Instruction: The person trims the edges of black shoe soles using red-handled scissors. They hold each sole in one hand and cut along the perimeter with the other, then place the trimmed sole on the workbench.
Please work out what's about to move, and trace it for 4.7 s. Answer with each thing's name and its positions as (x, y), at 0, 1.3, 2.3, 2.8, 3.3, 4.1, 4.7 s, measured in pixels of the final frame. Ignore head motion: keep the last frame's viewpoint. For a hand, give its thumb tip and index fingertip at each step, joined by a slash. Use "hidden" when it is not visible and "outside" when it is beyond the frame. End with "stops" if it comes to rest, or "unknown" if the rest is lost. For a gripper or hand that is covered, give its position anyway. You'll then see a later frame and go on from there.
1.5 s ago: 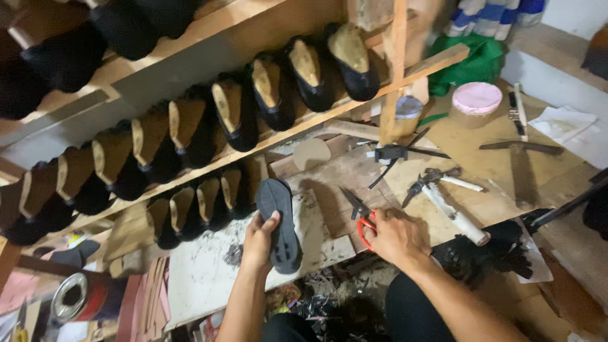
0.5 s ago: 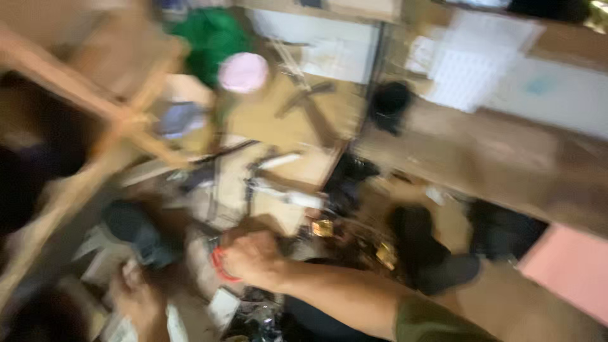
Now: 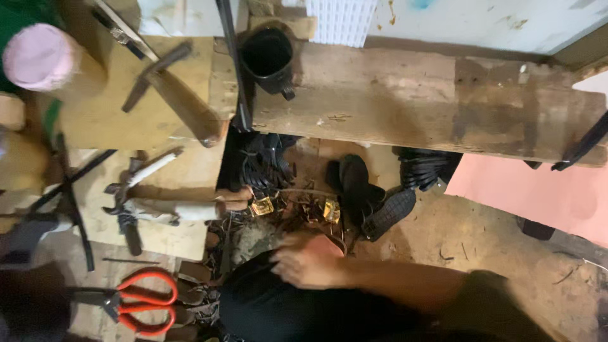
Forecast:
red-handled scissors: (122, 302) (122, 302) (122, 302) (122, 302) (114, 298) (221, 298) outside
black shoe sole: (389, 214) (409, 212) outside outside outside outside outside
left hand: (272, 237)/(269, 226) (349, 234)/(345, 224) outside outside outside outside outside
right hand: (279, 268)/(273, 256) (396, 209)/(398, 218) outside outside/(238, 321) (141, 330)/(119, 303) outside/(208, 326) outside

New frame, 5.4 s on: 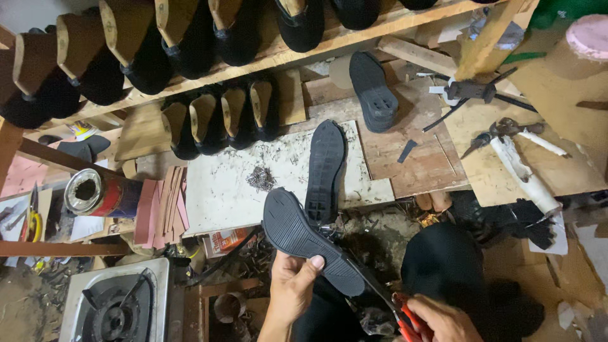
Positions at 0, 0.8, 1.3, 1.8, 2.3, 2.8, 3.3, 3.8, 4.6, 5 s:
red-handled scissors: (396, 306) (401, 321) (396, 317) (398, 319) (397, 320) (403, 325) (411, 321) (404, 309) (379, 308) (379, 306)
black shoe sole: (312, 243) (299, 245) (317, 252) (313, 256) (327, 265) (333, 265) (350, 274) (338, 275) (339, 288) (339, 282)
left hand: (318, 258)/(307, 232) (310, 263)/(300, 240) (326, 272)/(320, 244) (312, 265)/(311, 249) (333, 275)/(331, 254) (333, 262)/(330, 245) (351, 278)/(350, 255) (328, 267)/(330, 246) (337, 291)/(339, 271) (329, 283)/(329, 263)
right hand: (406, 328)/(405, 308) (410, 334)/(404, 318) (403, 332)/(399, 313) outside/(400, 316) outside/(396, 322) (393, 330)/(391, 309) (385, 320)/(384, 298) (395, 320)/(392, 305) (370, 334)/(377, 297) (372, 336)/(381, 294)

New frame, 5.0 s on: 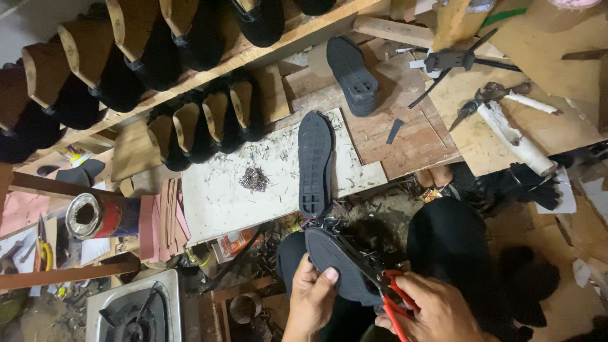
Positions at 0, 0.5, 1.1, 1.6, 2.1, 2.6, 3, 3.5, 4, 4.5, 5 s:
red-handled scissors: (385, 286) (385, 290) (379, 279) (401, 293) (389, 283) (395, 290) (401, 293) (414, 300) (419, 307) (420, 317) (425, 286)
black shoe sole: (342, 268) (344, 270) (346, 276) (336, 279) (344, 281) (346, 285) (344, 288) (339, 291) (336, 296) (338, 315) (332, 286)
left hand: (332, 270)/(330, 250) (333, 273)/(332, 251) (334, 277)/(338, 259) (326, 281)/(331, 263) (335, 281)/(340, 264) (338, 285)/(344, 270) (337, 286)/(343, 272) (331, 289)/(339, 273) (329, 296)/(338, 278) (329, 314)/(339, 299) (325, 290)/(328, 280)
right hand: (380, 316)/(385, 274) (385, 321)/(386, 282) (381, 316)/(386, 273) (403, 327)/(404, 293) (388, 323)/(393, 271) (400, 327)/(402, 287) (409, 332)/(409, 287) (426, 339)/(423, 301) outside/(431, 304) outside/(433, 314) (439, 329)/(434, 291)

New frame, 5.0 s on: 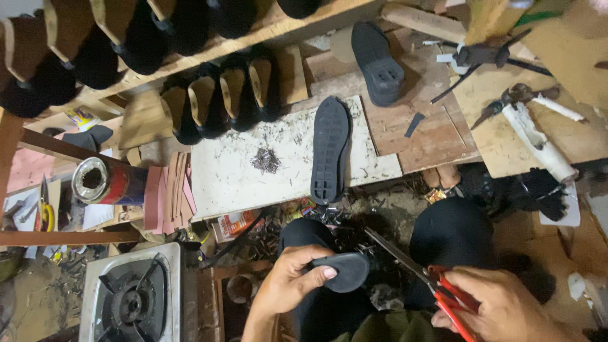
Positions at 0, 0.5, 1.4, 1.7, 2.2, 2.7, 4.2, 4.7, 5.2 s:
red-handled scissors: (431, 281) (416, 288) (425, 277) (412, 283) (408, 291) (409, 289) (419, 298) (405, 287) (424, 301)
black shoe sole: (342, 272) (349, 269) (338, 227) (315, 223) (321, 232) (350, 245) (341, 271) (357, 277) (334, 272)
left hand: (335, 275)/(338, 266) (342, 269)/(343, 262) (341, 245)/(328, 212) (321, 239)/(302, 210) (328, 249)/(308, 218) (345, 260)/(335, 227) (334, 275)/(342, 249) (352, 282)/(355, 262) (346, 291)/(343, 231)
right hand: (441, 323)/(439, 287) (422, 320)/(423, 286) (412, 299)/(417, 273) (411, 314)/(413, 272) (405, 317)/(407, 275) (397, 306)/(410, 293) (424, 333)/(430, 295) (408, 325)/(412, 274) (435, 337)/(438, 300)

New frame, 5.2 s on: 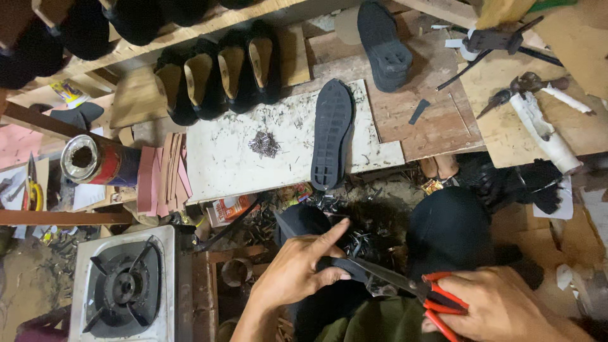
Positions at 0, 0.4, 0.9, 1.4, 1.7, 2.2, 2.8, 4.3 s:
red-handled scissors: (421, 291) (420, 266) (398, 250) (403, 251) (402, 256) (418, 266) (426, 253) (429, 251)
black shoe sole: (334, 261) (333, 248) (339, 266) (338, 267) (342, 279) (331, 293) (288, 274) (229, 157)
black shoe sole: (332, 134) (332, 134) (332, 134) (332, 134) (332, 134) (332, 134) (332, 134) (327, 146)
left hand: (345, 280)/(345, 221) (335, 257)/(329, 205) (306, 226)/(346, 233) (314, 230)/(349, 234) (323, 235)/(357, 241) (323, 246)/(355, 260) (270, 242)/(268, 202) (321, 184)/(327, 165)
right hand: (431, 326)/(435, 290) (414, 294)/(426, 269) (397, 274)/(409, 240) (407, 277)/(414, 246) (400, 283)/(417, 247) (431, 292)/(433, 257) (432, 283)/(440, 252) (428, 277)/(435, 262)

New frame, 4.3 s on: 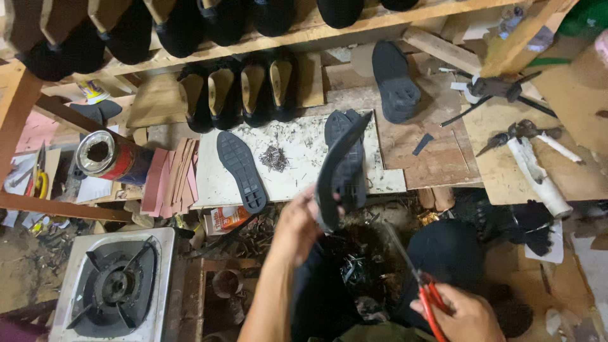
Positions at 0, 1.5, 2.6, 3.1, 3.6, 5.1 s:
red-handled scissors: (422, 283) (418, 267) (405, 281) (403, 282) (396, 292) (398, 283)
black shoe sole: (334, 171) (393, 298) (300, 255) (236, 173) (235, 171) (245, 174)
black shoe sole: (350, 166) (350, 166) (350, 166) (350, 166) (350, 166) (348, 252)
left hand: (326, 207)/(332, 189) (390, 304)/(396, 279) (299, 248)/(293, 228) (261, 213)/(251, 203) (269, 203)/(258, 193) (339, 253)/(334, 233)
right hand: (419, 308)/(427, 294) (400, 293)/(408, 274) (401, 305)/(410, 276) (398, 303)/(410, 293) (390, 309)/(401, 297) (387, 305)/(400, 287)

